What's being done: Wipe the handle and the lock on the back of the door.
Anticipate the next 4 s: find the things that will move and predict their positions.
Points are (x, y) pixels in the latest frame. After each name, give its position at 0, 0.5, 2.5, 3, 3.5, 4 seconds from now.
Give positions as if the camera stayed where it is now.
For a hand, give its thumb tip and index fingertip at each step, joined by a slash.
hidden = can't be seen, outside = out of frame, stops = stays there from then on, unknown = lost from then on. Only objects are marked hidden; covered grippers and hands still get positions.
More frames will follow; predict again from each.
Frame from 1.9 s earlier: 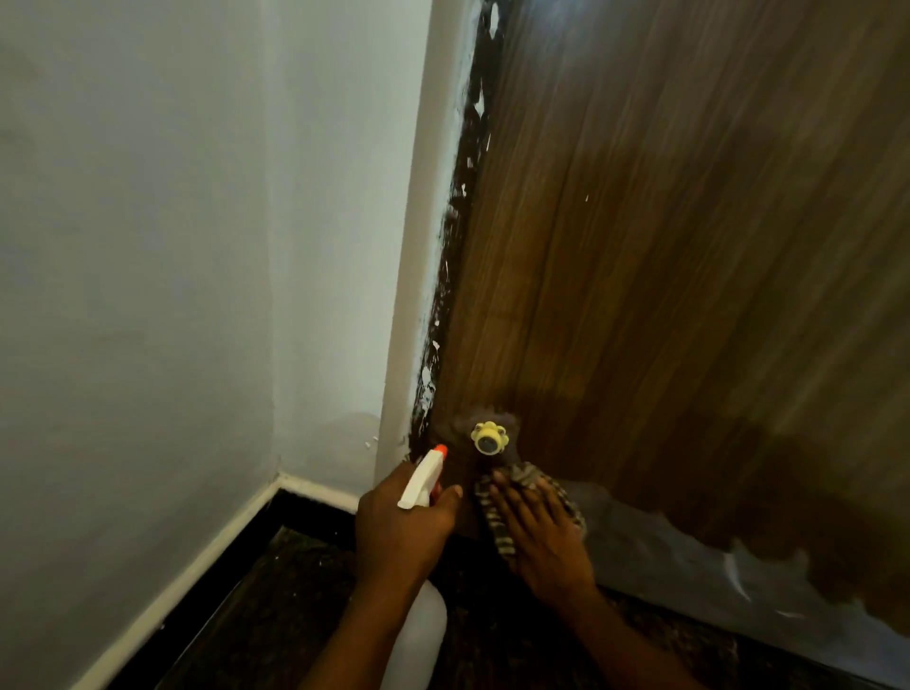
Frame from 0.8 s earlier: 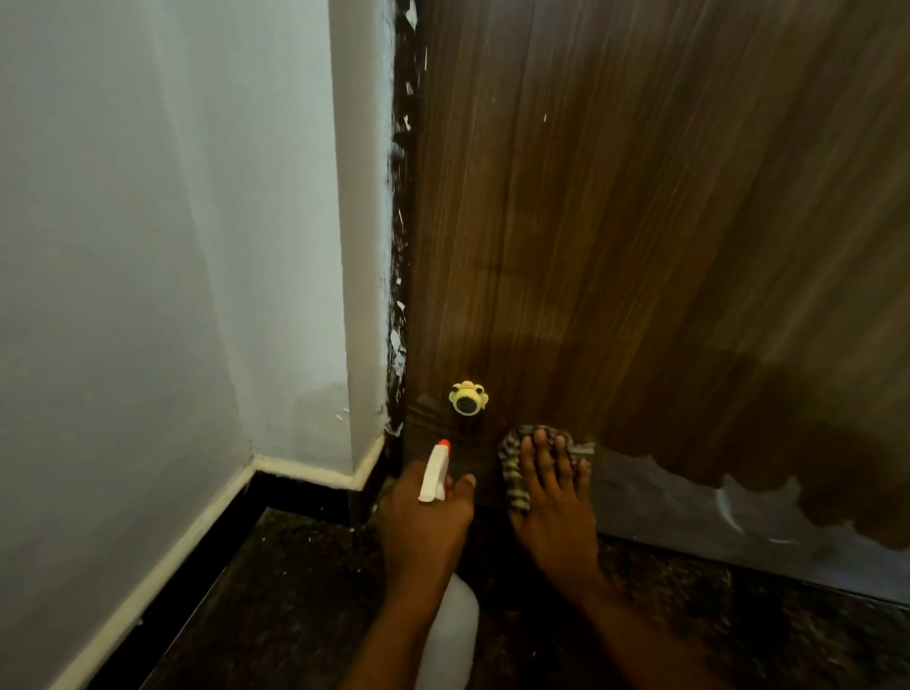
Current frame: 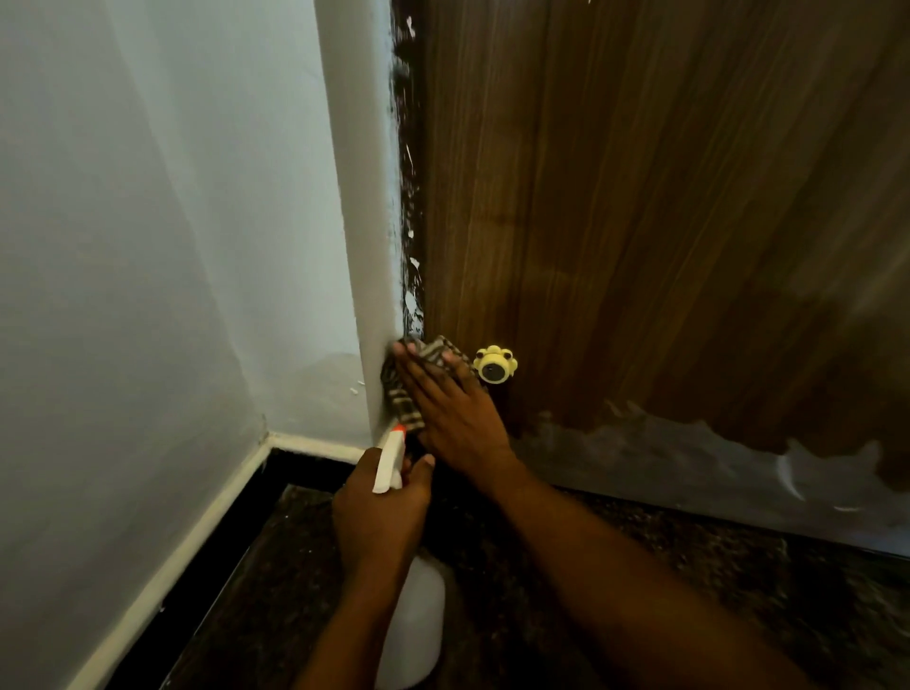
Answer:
white spray bottle with red nozzle: (402, 562) (421, 571) (447, 569) (506, 557) (518, 565) (530, 574)
green striped cloth: (424, 378) (514, 465) (521, 452) (717, 490) (675, 483) (636, 477)
left hand: (428, 449)/(395, 445) (451, 464)/(425, 451) (505, 496)/(486, 452) (558, 490)/(544, 439) unknown
right hand: (416, 411)/(409, 357) (534, 500)/(501, 460) (541, 438)/(506, 428) (735, 524)/(733, 480) unknown

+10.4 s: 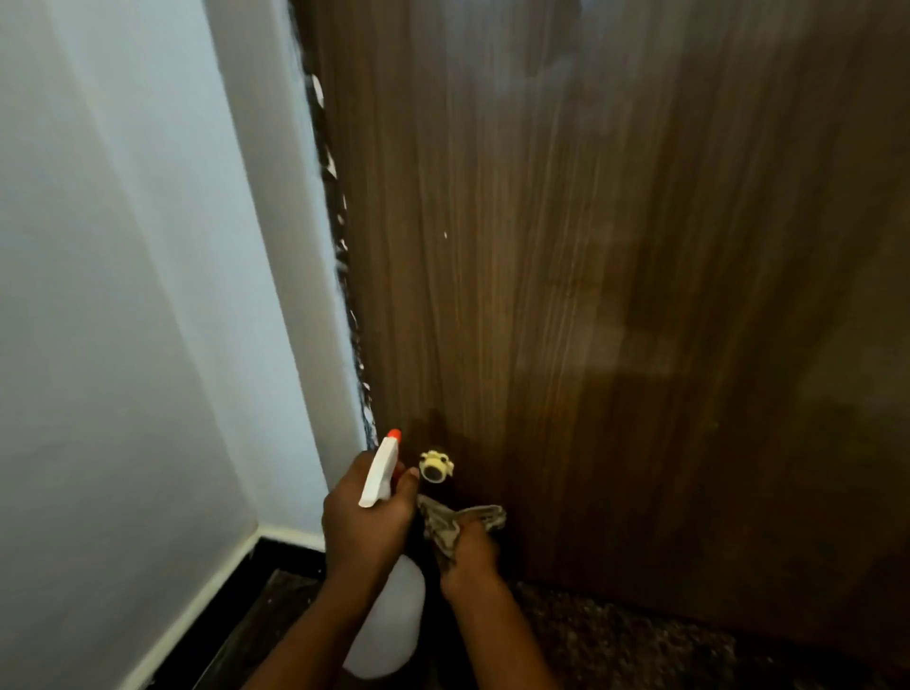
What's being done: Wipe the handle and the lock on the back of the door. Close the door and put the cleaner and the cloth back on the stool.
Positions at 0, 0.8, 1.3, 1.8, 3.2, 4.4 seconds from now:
green striped cloth: (458, 524) outside outside hidden hidden hidden
brown wooden door with lever handle: (626, 306) (626, 306) (626, 306) outside hidden outside
left hand: (418, 469)/(398, 454) outside unknown
right hand: (455, 509)/(424, 508) outside outside unknown

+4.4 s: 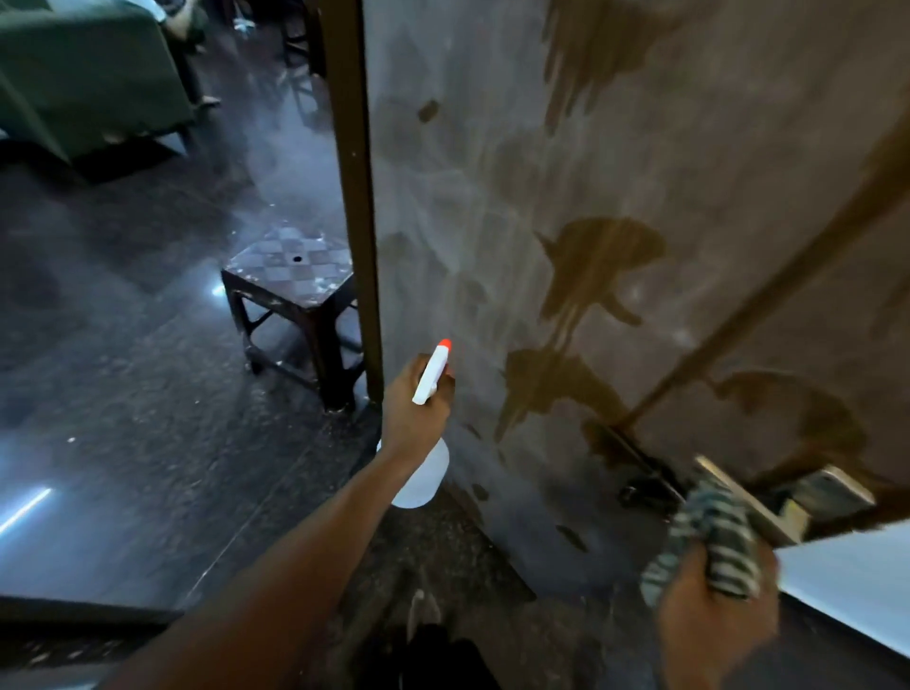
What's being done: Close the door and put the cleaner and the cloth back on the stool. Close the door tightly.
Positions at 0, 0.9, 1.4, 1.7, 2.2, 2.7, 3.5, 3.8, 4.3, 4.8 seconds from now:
white spray bottle with red nozzle: (422, 434) (210, 220) (237, 191) (249, 206) (245, 221) hidden hidden hidden hidden hidden
green striped cloth: (704, 538) (292, 260) (303, 250) (315, 277) (305, 260) (305, 260) hidden hidden hidden hidden
brown wooden door with lever handle: (633, 285) (633, 285) (633, 285) (633, 285) (633, 285) (633, 285) (777, 219) (782, 268) (767, 310) (636, 388)
left hand: (447, 374)/(446, 379) (228, 197)/(226, 193) (257, 191)/(253, 182) (264, 212)/(260, 203) (264, 251)/(260, 259) (421, 299)/(420, 300) (804, 366)/(795, 362) (796, 378)/(813, 381) (745, 557)/(716, 536) outside
right hand: (686, 499)/(689, 486) (288, 245)/(296, 249) (305, 245)/(320, 264) (312, 286)/(335, 299) (312, 249)/(315, 255) (429, 323)/(431, 333) (730, 442)/(750, 462) (715, 522)/(737, 552) (589, 602)/(626, 670) (301, 616)/(290, 669)

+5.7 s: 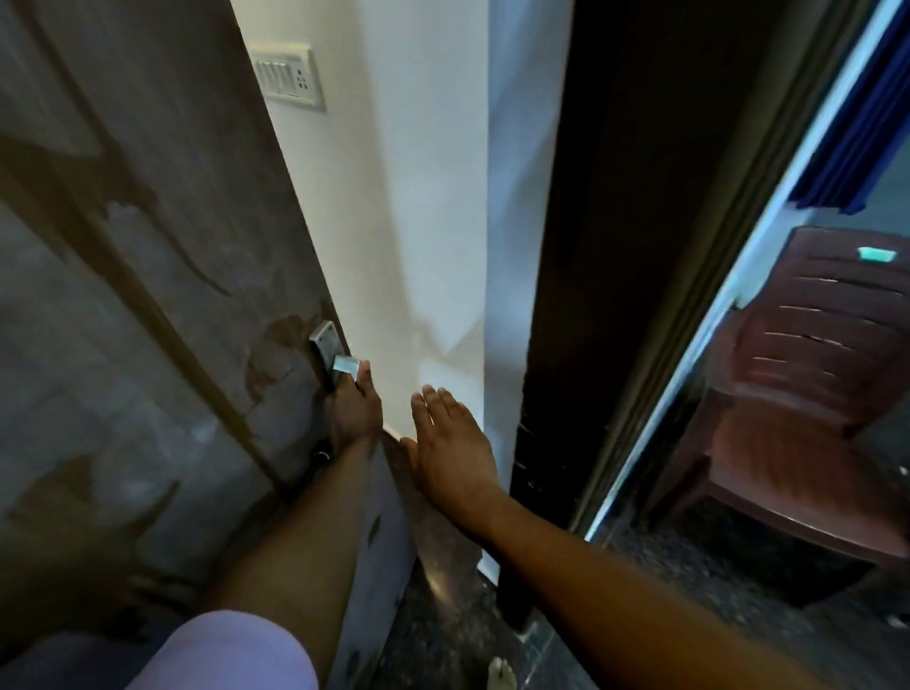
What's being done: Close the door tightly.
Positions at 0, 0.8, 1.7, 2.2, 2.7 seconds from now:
brown wooden door with lever handle: (164, 356) (267, 363) (277, 396) (222, 408) (153, 424)
left hand: (363, 365)/(353, 381) (505, 448)/(492, 463) (563, 486)/(542, 490) (577, 493)/(540, 498) (596, 505)/(552, 499)
right hand: (405, 436)/(417, 395) (575, 535)/(574, 499) (643, 555)/(637, 482) (673, 555)/(657, 480) (649, 568)/(638, 493)

